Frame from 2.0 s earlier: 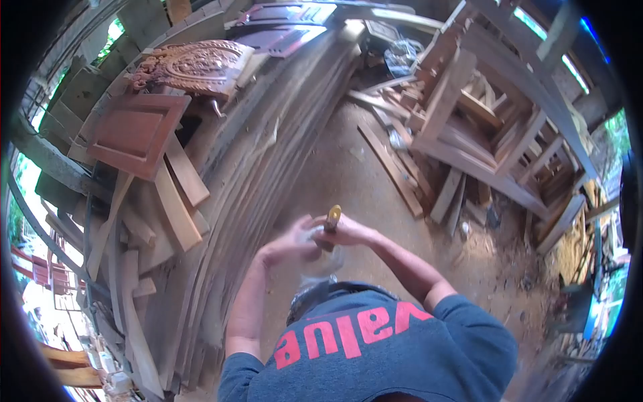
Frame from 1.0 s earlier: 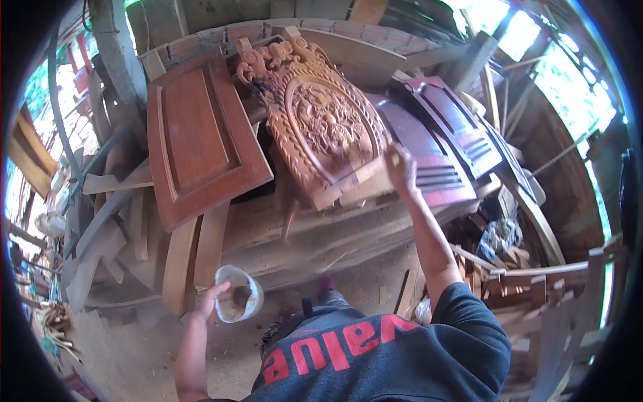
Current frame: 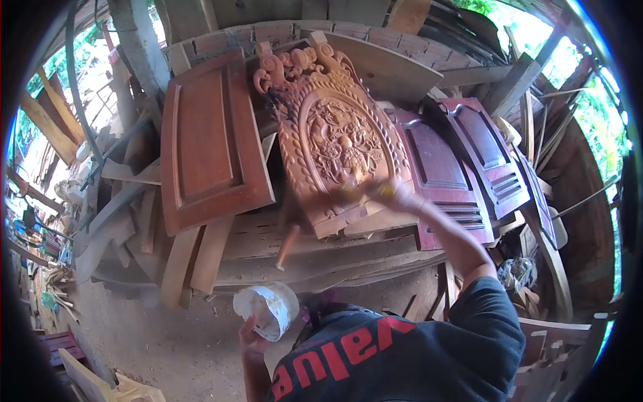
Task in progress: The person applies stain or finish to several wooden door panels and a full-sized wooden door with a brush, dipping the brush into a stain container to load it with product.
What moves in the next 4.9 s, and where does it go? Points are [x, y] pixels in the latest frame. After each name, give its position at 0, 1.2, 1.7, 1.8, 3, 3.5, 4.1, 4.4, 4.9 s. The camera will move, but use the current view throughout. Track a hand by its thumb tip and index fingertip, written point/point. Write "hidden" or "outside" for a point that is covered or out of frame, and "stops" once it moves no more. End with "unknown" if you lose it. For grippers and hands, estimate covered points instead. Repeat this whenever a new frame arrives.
yellow-handled paintbrush: [352, 193] [320, 169] [279, 99] [277, 108] [340, 81] [360, 89] [420, 152] [352, 211] [441, 204]
white plastic stain container: [266, 310] [262, 291] [266, 310] [264, 312] [253, 290] [255, 289] [255, 288] [256, 297] [254, 308]
left hand: [250, 315]/[261, 301] [240, 297]/[251, 278] [248, 321]/[252, 302] [249, 324]/[252, 306] [235, 299]/[239, 285] [235, 296]/[240, 284] [234, 295]/[241, 281] [235, 301]/[243, 287] [233, 315]/[241, 298]
right hand: [366, 195]/[359, 189] [321, 174]/[311, 171] [277, 94]/[272, 89] [284, 118]/[280, 112] [334, 76]/[335, 79] [365, 109]/[364, 108] [422, 165]/[422, 160] [359, 229]/[359, 220] [441, 210]/[442, 206]

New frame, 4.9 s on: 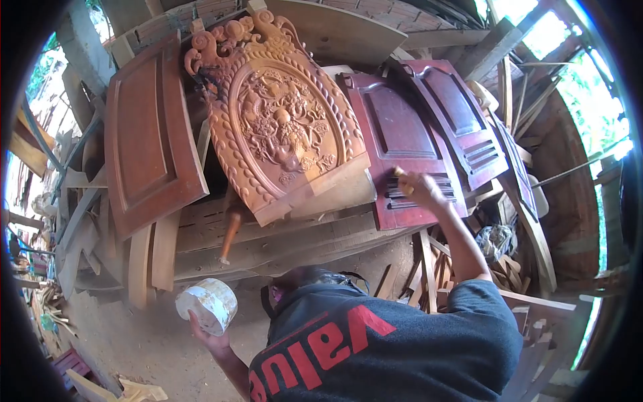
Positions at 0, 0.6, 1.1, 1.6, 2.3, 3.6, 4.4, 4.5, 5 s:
yellow-handled paintbrush: [401, 179] [465, 208] [424, 169] [407, 149] [392, 134] [382, 73] [438, 133] [453, 158] [421, 92]
white plastic stain container: [207, 306] [228, 302] [293, 274] [324, 267] [336, 271] hidden [322, 265] stops
left hand: [187, 315]/[194, 296] [209, 308]/[217, 294] [278, 280]/[283, 267] [317, 277]/[311, 264] [323, 272]/[321, 265] unknown
right hand: [401, 187]/[402, 182] [463, 203]/[462, 204] [425, 157]/[423, 157] [407, 152]/[404, 149] [392, 133]/[389, 131] [387, 63]/[386, 65] [437, 135]/[434, 131] [452, 159]/[450, 157] [420, 95]/[423, 94]

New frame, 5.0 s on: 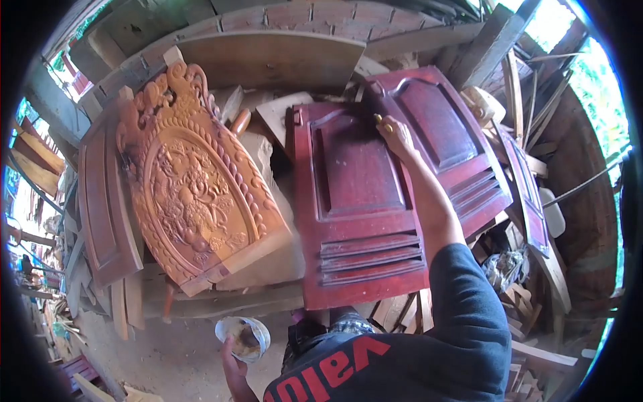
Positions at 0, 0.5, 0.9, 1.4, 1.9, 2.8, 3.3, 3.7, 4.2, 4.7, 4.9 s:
yellow-handled paintbrush: [380, 122] [414, 254] [329, 262] [363, 261] [468, 273] [435, 283] [407, 275] [425, 181] [431, 235] [366, 246] [326, 142]
white plastic stain container: [243, 339] [241, 329] [250, 329] [245, 334] [242, 333] [245, 334] [246, 327] [255, 323] [258, 323] [253, 325] [254, 355]
left hand: [227, 336]/[233, 326] [224, 326]/[233, 318] [235, 324]/[243, 314] [230, 331]/[237, 320] [225, 330]/[232, 319] [229, 332]/[234, 321] [231, 325]/[236, 313] [237, 322]/[243, 311] [242, 319]/[248, 309] [237, 322]/[241, 311] [238, 358]/[239, 348]
right hand: [378, 126]/[383, 124] [411, 252]/[416, 249] [340, 260]/[342, 249] [359, 274]/[357, 263] [458, 269]/[460, 270] [427, 281]/[432, 274] [425, 271]/[421, 271] [427, 185]/[428, 178] [433, 251]/[432, 240] [378, 232]/[374, 232] [326, 133]/[327, 137]

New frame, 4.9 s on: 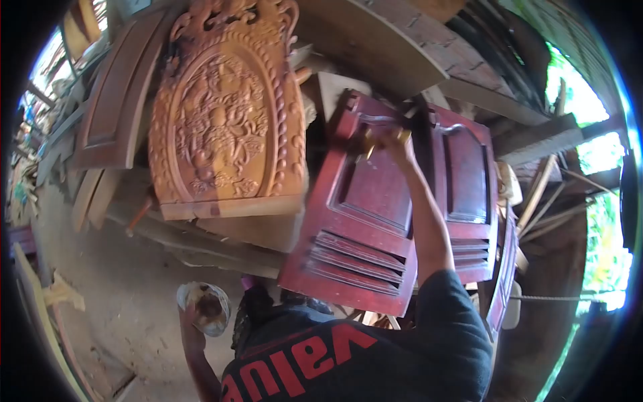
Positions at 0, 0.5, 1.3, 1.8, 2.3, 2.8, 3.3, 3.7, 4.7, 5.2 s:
yellow-handled paintbrush: [374, 141] [338, 189] [333, 267] [346, 328] [365, 307] [384, 285] [514, 249] [468, 242] [514, 226] [494, 243]
white plastic stain container: [204, 308] [206, 323] [203, 335] [220, 331] [220, 327] [220, 323] [370, 283] [392, 269] [387, 273] [388, 273]
left hand: [188, 304]/[191, 293] [189, 320]/[195, 310] [188, 334]/[192, 321] [214, 328]/[213, 310] [239, 333]/[241, 314] [216, 332]/[210, 310] [368, 281]/[363, 263] [395, 259]/[388, 251] [386, 265]/[384, 254] [387, 264]/[384, 255]
right hand: [379, 133]/[377, 136] [333, 198]/[336, 196] [362, 263]/[357, 259] [340, 330]/[344, 320] [176, 324]/[180, 309] [387, 288]/[390, 279] [511, 248]/[512, 248] [472, 241]/[473, 235] [509, 221]/[510, 221] [501, 237]/[498, 239]

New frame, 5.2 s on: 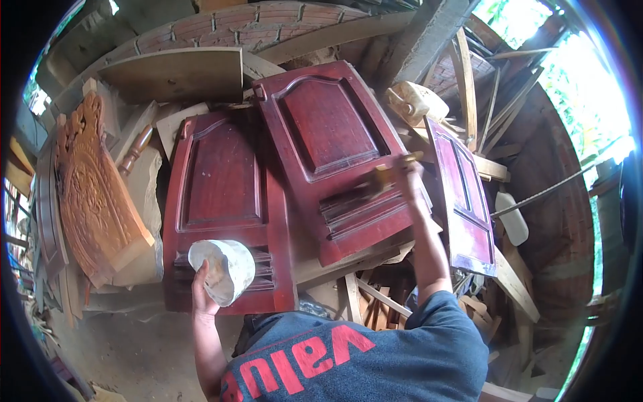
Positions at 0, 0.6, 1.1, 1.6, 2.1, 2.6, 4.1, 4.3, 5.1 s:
yellow-handled paintbrush: [387, 173] [366, 209] [329, 233] [407, 192] [396, 197] [350, 221] [371, 223] [425, 200] [326, 195]
right hand: [392, 161]/[390, 165] [375, 202]/[373, 202] [332, 231]/[331, 225] [418, 176]/[414, 183] [399, 184]/[401, 192] [349, 209]/[354, 216] [375, 215]/[381, 220] [419, 190]/[421, 190] [326, 198]/[326, 196]

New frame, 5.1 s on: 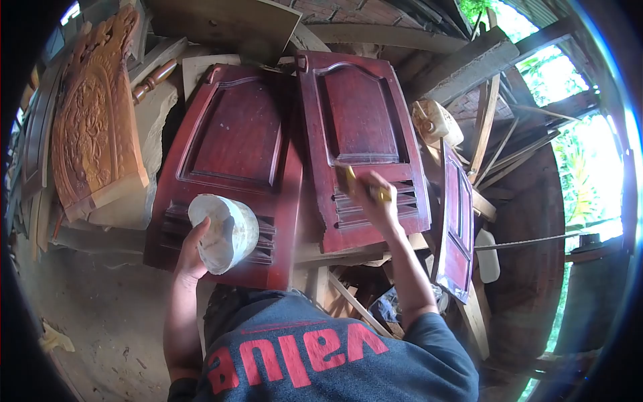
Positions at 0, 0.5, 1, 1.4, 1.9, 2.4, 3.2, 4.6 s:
yellow-handled paintbrush: [357, 184] [395, 214] [455, 219] [399, 183] [449, 205] [417, 169] [424, 142] [379, 46]
white plastic stain container: [224, 232] [223, 233] [222, 233] [220, 233] [220, 232] [221, 231] [227, 229] [248, 178]
left hand: [202, 219]/[221, 214] [202, 220]/[221, 215] [202, 220]/[220, 213] [201, 220]/[217, 212] [201, 220]/[216, 211] [202, 219]/[215, 211] [209, 215]/[223, 208] [230, 165]/[241, 165]
right hand: [356, 187]/[356, 185] [388, 207]/[388, 210] [446, 206]/[446, 213] [407, 180]/[406, 184] [437, 202]/[439, 199] [416, 163]/[416, 163] [416, 135]/[418, 140] [368, 44]/[369, 43]

